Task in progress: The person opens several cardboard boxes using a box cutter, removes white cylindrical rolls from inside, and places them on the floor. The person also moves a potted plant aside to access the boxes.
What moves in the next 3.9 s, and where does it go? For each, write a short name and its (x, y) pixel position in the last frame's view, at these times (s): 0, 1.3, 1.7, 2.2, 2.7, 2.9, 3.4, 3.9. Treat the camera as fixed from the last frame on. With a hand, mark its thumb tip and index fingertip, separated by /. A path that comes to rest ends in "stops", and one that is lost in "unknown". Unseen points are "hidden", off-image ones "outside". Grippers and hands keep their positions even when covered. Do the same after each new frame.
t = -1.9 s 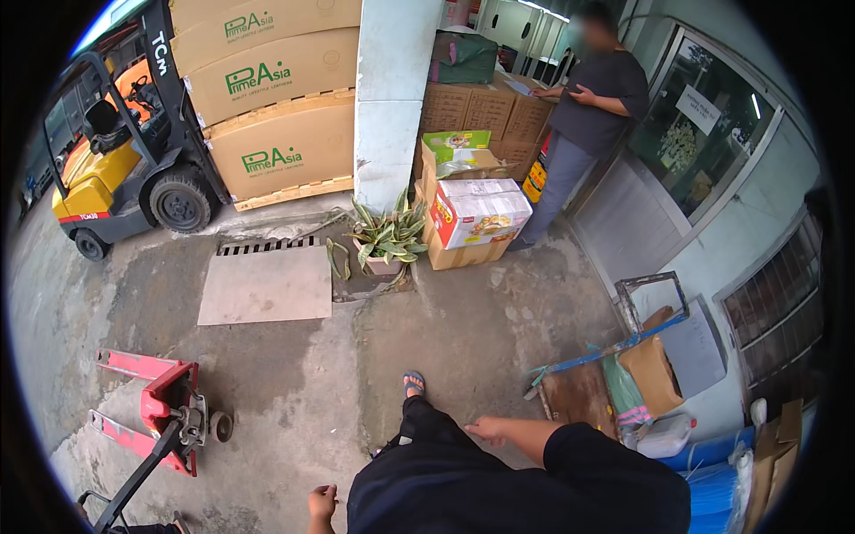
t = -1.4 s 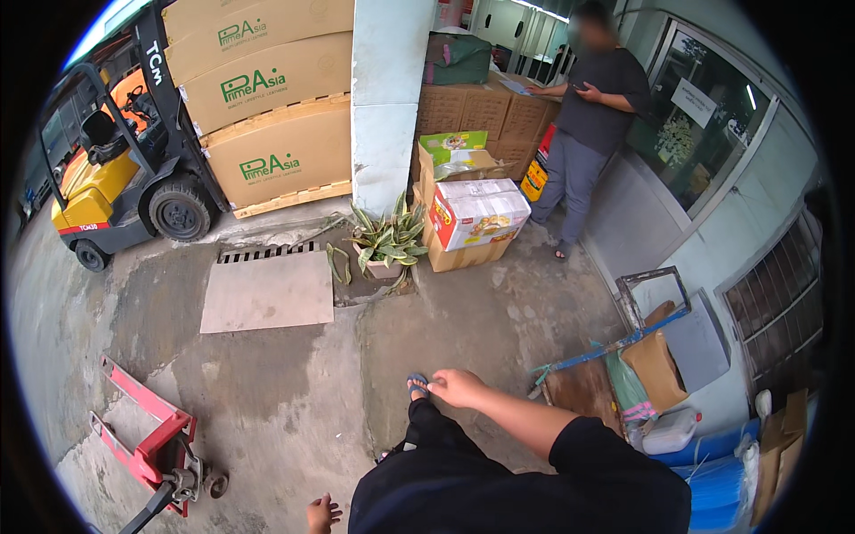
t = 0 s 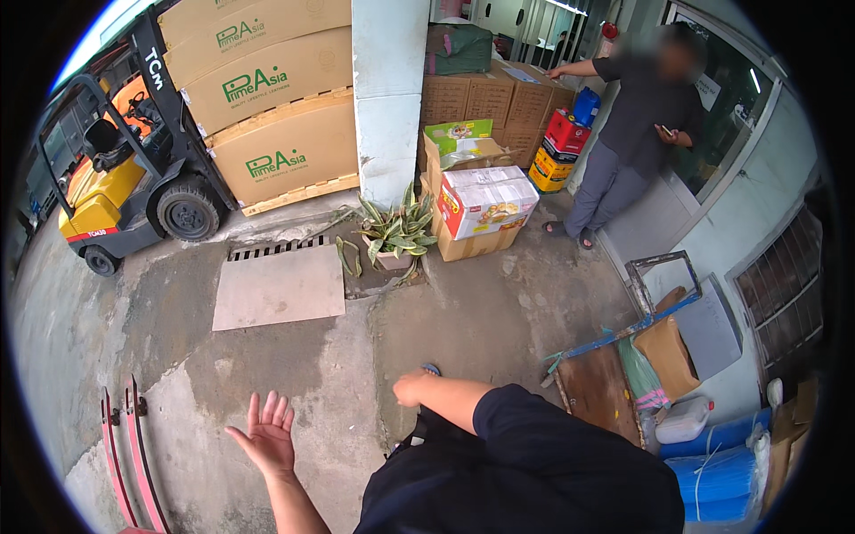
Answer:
left hand: (226, 428)/(257, 393) (414, 363)/(401, 356) (462, 263)/(448, 261) (457, 232)/(445, 236) (455, 222)/(444, 225) (452, 219)/(445, 225) (440, 233)/(441, 241) (467, 251)/(444, 257)
right hand: (404, 408)/(396, 390) (536, 402)/(540, 410) (536, 307)/(537, 310) (578, 321)/(579, 327) (565, 260)/(570, 264) (561, 254)/(564, 263) (574, 257)/(579, 267) (552, 233)/(557, 239)

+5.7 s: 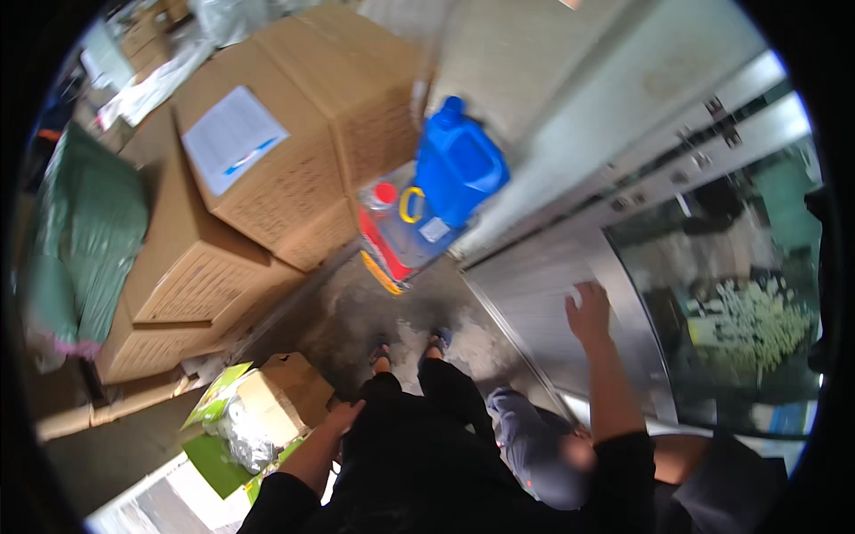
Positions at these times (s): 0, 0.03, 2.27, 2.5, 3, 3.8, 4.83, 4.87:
dark box cutter: hidden hidden hidden (330, 366) (310, 502) (278, 500) (351, 451) (354, 450)
left hand: (357, 401)/(351, 415) (352, 400)/(349, 416) (470, 465)/(479, 464) (434, 481)/(439, 476) (312, 514)/(308, 497) (311, 511)/(311, 507) (326, 482)/(319, 477) (330, 480)/(322, 476)
right hand: (565, 298)/(571, 289) (561, 286)/(568, 274) (428, 318)/(427, 311) (333, 351)/(331, 350) (310, 499)/(319, 497) (281, 501)/(280, 493) (353, 453)/(350, 447) (356, 451)/(353, 445)

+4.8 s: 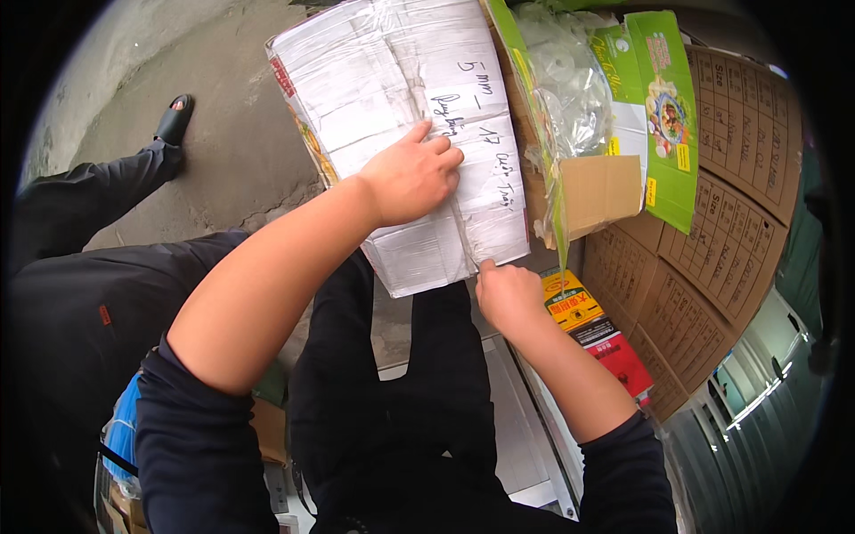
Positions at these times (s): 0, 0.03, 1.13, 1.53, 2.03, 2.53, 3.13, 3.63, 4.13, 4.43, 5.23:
white cardboard box with red printed sides: (407, 140) (407, 140) (407, 149) (426, 169) (403, 143) (397, 122) (401, 101) (417, 129) (419, 124) (406, 133) (411, 147)
dark box cutter: (480, 271) (480, 277) (460, 291) (479, 268) (609, 303) outside outside (577, 110) (533, 152) (485, 198) (508, 282)
white thread roll: hidden hidden hidden hidden (442, 185) (442, 185) (442, 185) (442, 185) (442, 185) (442, 185) (479, 187)
left hand: (432, 185)/(447, 175) (430, 193)/(443, 180) (436, 220)/(416, 207) (519, 195)/(501, 210) (419, 75)/(397, 69) (461, 53)/(441, 83) (586, 89)/(551, 81) (486, 136)/(477, 149) outside outside (441, 216)/(467, 158)
right hand: (480, 280)/(492, 278) (483, 288)/(493, 284) (461, 298)/(460, 286) (476, 277)/(485, 265) (599, 309)/(598, 293) outside outside (565, 95)/(555, 96) (528, 165)/(529, 158) (494, 213)/(497, 194) (497, 284)/(507, 281)

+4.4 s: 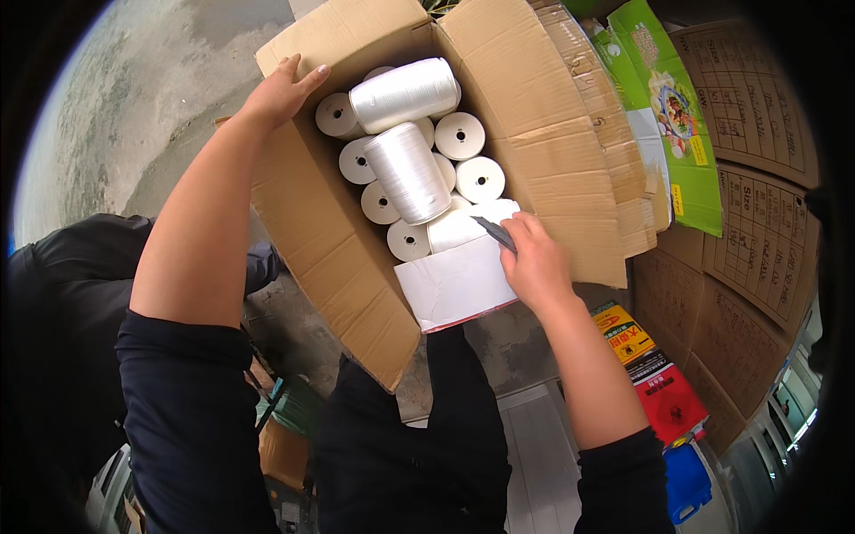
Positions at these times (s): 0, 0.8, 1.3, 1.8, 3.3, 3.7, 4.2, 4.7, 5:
dark box cutter: (497, 234) (538, 319) (528, 335) (445, 204) (499, 248) (616, 321) (589, 343) (583, 353) (580, 353)
white thread roll: (466, 226) (499, 231) (444, 335) (417, 337) (404, 337) (407, 340) (416, 340) stops
white thread roll: (409, 172) (409, 172) (409, 172) (414, 172) (440, 246) (548, 298) (536, 316) stops
left hand: (324, 64)/(293, 53) (463, 258)/(480, 198) (428, 350)/(398, 292) (420, 362)/(396, 305) (421, 365)/(406, 305) (409, 372)/(403, 305) stops
right hand: (508, 247)/(509, 228) (525, 322)/(539, 319) (519, 338)/(528, 326) (421, 221)/(468, 185) (461, 267)/(505, 230) (568, 318)/(602, 295) (545, 344)/(583, 316) (543, 353)/(578, 323) (541, 354)/(575, 327)

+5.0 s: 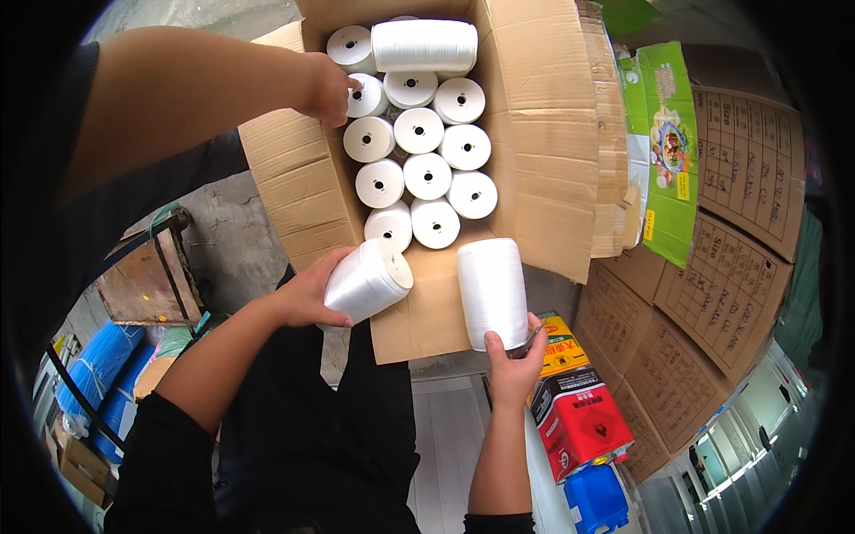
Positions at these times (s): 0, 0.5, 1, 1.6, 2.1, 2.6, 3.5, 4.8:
dark box cutter: (526, 342) (517, 349) (514, 340) (495, 276) (499, 289) (497, 302) (500, 321) (441, 71)
white thread roll: (492, 294) (491, 297) (485, 290) (455, 248) (462, 252) (462, 254) (476, 267) (433, 123)
left hand: (349, 327)/(356, 251) (352, 324)/(357, 249) (362, 317)/(359, 249) (363, 312)/(365, 250) (364, 313)/(368, 248) (366, 307)/(368, 242) (363, 303)/(370, 241) (368, 315)/(368, 253)
right hand: (487, 333)/(525, 316) (480, 337)/(521, 321) (479, 331)/(522, 314) (455, 279)/(499, 262) (459, 288)/(504, 271) (460, 291)/(504, 277) (482, 305)/(497, 300) (429, 103)/(453, 77)

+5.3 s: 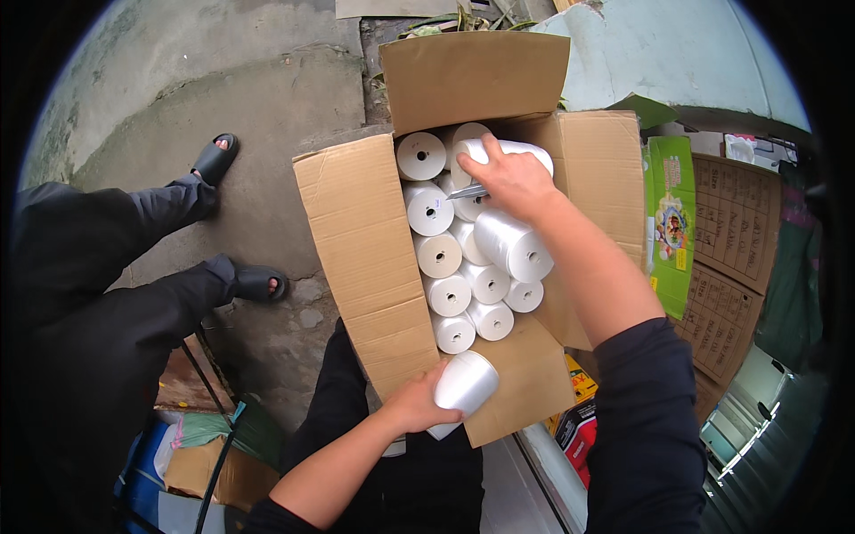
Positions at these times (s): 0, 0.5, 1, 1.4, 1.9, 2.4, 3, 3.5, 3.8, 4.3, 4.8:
dark box cutter: (469, 192) (553, 209) (567, 196) (591, 182) (625, 179) (550, 126) (611, 324) (444, 462) (456, 465) (489, 305) (559, 215)
white thread roll: (462, 390) (494, 353) (491, 298) (491, 298) (491, 298) (491, 298) (491, 298) (491, 298) (491, 298) (473, 288) (525, 212)
white thread roll: (513, 244) (513, 244) (513, 244) (513, 244) (513, 244) (513, 244) (518, 262) (435, 287) (440, 339) (432, 288) (454, 184)
white thread roll: (505, 162) (544, 185) (549, 185) (567, 163) (592, 160) (544, 141) stops
left hand: (461, 418)/(444, 361) (483, 384)/(493, 334) (472, 210)/(476, 191) (471, 168)/(463, 157) (499, 193)/(510, 149) (475, 212)/(470, 178) (511, 289)/(540, 234) (426, 320)/(388, 238) (419, 369)/(445, 316) (433, 321)/(372, 242) (434, 215)/(482, 145)
right hand: (494, 196)/(468, 156) (540, 210)/(584, 182) (551, 207)/(589, 170) (566, 190)/(610, 164) (597, 186)/(634, 162) (547, 154)/(579, 124) (587, 312)/(585, 301) (439, 470)/(447, 469) (452, 466)/(455, 460) (478, 327)/(508, 278) (521, 246)/(557, 206)

